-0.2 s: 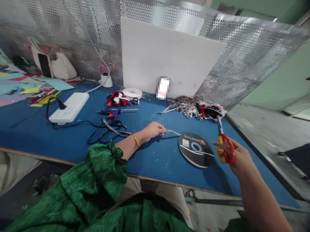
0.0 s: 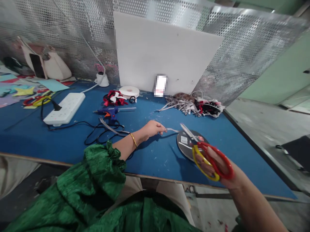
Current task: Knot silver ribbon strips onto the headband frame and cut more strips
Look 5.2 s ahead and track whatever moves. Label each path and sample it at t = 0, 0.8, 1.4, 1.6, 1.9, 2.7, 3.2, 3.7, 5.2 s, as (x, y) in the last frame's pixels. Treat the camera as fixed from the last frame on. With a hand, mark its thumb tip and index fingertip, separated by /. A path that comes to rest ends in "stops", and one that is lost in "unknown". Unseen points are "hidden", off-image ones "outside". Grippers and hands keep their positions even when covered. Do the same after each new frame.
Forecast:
scissors with red and yellow handles: (206, 157) (189, 155) (188, 155) (192, 149) (208, 133) (215, 136) stops
silver ribbon strip: (166, 130) (167, 132) (168, 132) (167, 131) (167, 129) (163, 124) (164, 124) (164, 125) (165, 121)
left hand: (167, 129)/(167, 132) (171, 131)/(170, 134) (171, 131)/(170, 134) (169, 130)/(169, 133) (168, 128)/(167, 131) (167, 123)/(164, 128) (168, 124)/(165, 130) (167, 125)/(165, 130) (167, 121)/(165, 122)
right hand: (205, 148)/(194, 146) (184, 143)/(177, 150) (182, 144)/(175, 151) (187, 141)/(181, 143) (206, 132)/(209, 128) (165, 124)/(164, 125) (193, 109)/(193, 111) (166, 126)/(164, 128) (171, 122)/(172, 124)

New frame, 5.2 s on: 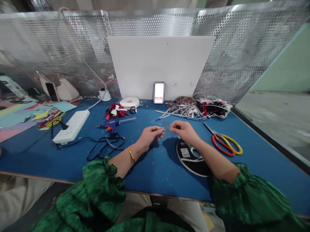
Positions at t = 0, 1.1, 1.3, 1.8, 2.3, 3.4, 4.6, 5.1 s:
silver ribbon strip: (164, 130) (164, 129) (165, 130) (165, 129) (163, 129) (157, 129) (162, 125) (150, 120)
left hand: (165, 130)/(165, 131) (165, 129)/(165, 126) (166, 129)/(166, 127) (167, 130)/(165, 127) (166, 129)/(164, 128) (162, 125)/(162, 127) (164, 126)/(167, 128) (138, 109)/(139, 110)
right hand: (171, 130)/(173, 132) (163, 130)/(165, 134) (164, 130)/(166, 134) (166, 130)/(167, 133) (166, 128)/(166, 131) (164, 132)/(165, 134) (161, 134)/(158, 139) (165, 133)/(166, 140)

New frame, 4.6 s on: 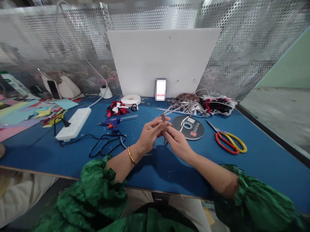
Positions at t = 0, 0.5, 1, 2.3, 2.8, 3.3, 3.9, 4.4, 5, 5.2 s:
black ribbon spool: (188, 128) (188, 128) (188, 128) (188, 128) (188, 128) (188, 128) (194, 142) (190, 125) stops
silver ribbon strip: (164, 122) (151, 117) (142, 116) (163, 134) (163, 134) (164, 134) (161, 136) (164, 132) (165, 136) (165, 135)
left hand: (166, 123)/(169, 125) (139, 105)/(140, 107) (124, 102)/(125, 103) (164, 133)/(162, 138) (163, 133)/(162, 136) (165, 136)/(164, 136) (159, 133)/(159, 136) (162, 131)/(162, 135) (164, 135)/(163, 137) (164, 136)/(164, 139)
right hand: (163, 132)/(160, 137) (167, 131)/(168, 137) (169, 131)/(169, 138) (165, 135)/(166, 141) (165, 136)/(166, 139) (167, 135)/(166, 139) (169, 143)/(167, 132) (168, 134)/(166, 130) (170, 134)/(168, 137) (169, 134)/(168, 137)

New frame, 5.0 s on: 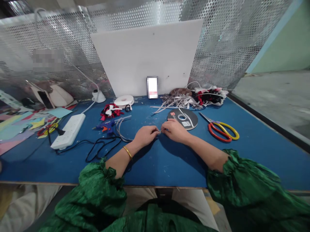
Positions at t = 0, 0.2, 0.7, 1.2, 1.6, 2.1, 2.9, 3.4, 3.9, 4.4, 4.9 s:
scissors with red and yellow handles: (220, 129) (220, 129) (220, 129) (213, 127) (216, 128) (194, 124) (184, 139) (183, 138) (181, 138) (180, 140) (178, 141)
silver ribbon strip: (159, 133) (159, 133) (161, 131) (159, 128) (157, 126) stops
left hand: (158, 132)/(158, 135) (159, 133)/(159, 136) (159, 133)/(161, 136) (158, 129)/(160, 132) (158, 127)/(159, 130) (158, 125)/(158, 129) (159, 124)/(160, 127) (161, 125)/(162, 128) stops
right hand: (164, 130)/(163, 133) (163, 131)/(162, 134) (172, 124)/(170, 123) (215, 128)/(218, 126) (214, 129)/(220, 130) (189, 124)/(185, 119) (179, 136)/(177, 141) (177, 136)/(176, 140) stops

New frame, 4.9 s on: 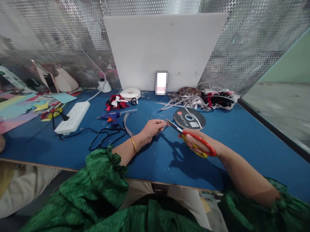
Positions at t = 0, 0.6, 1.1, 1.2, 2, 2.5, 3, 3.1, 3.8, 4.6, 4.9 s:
scissors with red and yellow handles: (193, 140) (195, 140) (195, 140) (195, 139) (208, 128) (214, 129) stops
silver ribbon strip: (165, 122) (166, 122) (166, 123) (166, 123) (166, 122) (164, 123) (145, 108) (149, 111) (160, 117) (160, 120) (162, 120)
silver ribbon strip: hidden hidden hidden hidden hidden hidden (202, 102) (203, 103) (210, 111) stops
left hand: (169, 123)/(170, 126) (168, 123)/(169, 126) (169, 124)/(170, 127) (170, 124)/(170, 127) (168, 122)/(168, 126) (166, 122)/(164, 126) (145, 105)/(147, 109) (151, 109)/(152, 112) (163, 117)/(163, 120) (164, 117)/(165, 115) (165, 117)/(166, 115)
right hand: (185, 135)/(182, 140) (182, 135)/(181, 139) (183, 135)/(181, 140) (183, 134)/(180, 138) (203, 121)/(206, 121) (166, 125)/(170, 127) (207, 103)/(207, 104) unknown

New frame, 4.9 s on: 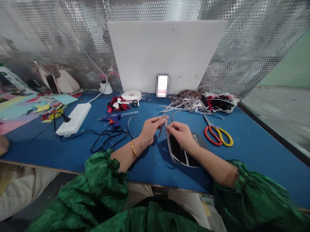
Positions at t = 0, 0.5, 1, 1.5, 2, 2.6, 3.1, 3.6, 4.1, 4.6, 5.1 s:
black ribbon spool: (187, 150) (187, 150) (187, 150) (187, 150) (187, 150) (187, 150) (187, 150) (183, 150) (193, 129) (190, 128) (190, 128)
silver ribbon strip: (163, 123) (168, 124) (170, 125) (170, 126) (178, 122) (192, 118) (163, 125) (142, 110) (154, 112) (162, 115) (156, 116)
left hand: (167, 120)/(168, 118) (170, 123)/(172, 124) (173, 125)/(174, 128) (175, 126)/(174, 132) (175, 130)/(176, 135) (177, 135)/(178, 140) (168, 122)/(169, 124) (145, 108)/(145, 108) (153, 110)/(154, 110) (165, 116)/(166, 117) (150, 109)/(150, 109)
right hand: (166, 126)/(169, 133) (171, 122)/(172, 124) (173, 122)/(174, 125) (172, 123)/(170, 123) (187, 113)/(185, 116) (215, 98)/(212, 104) (202, 103)/(200, 107) (162, 144)/(164, 136) (172, 125)/(172, 125) (166, 128)/(164, 134) (169, 127)/(168, 133)

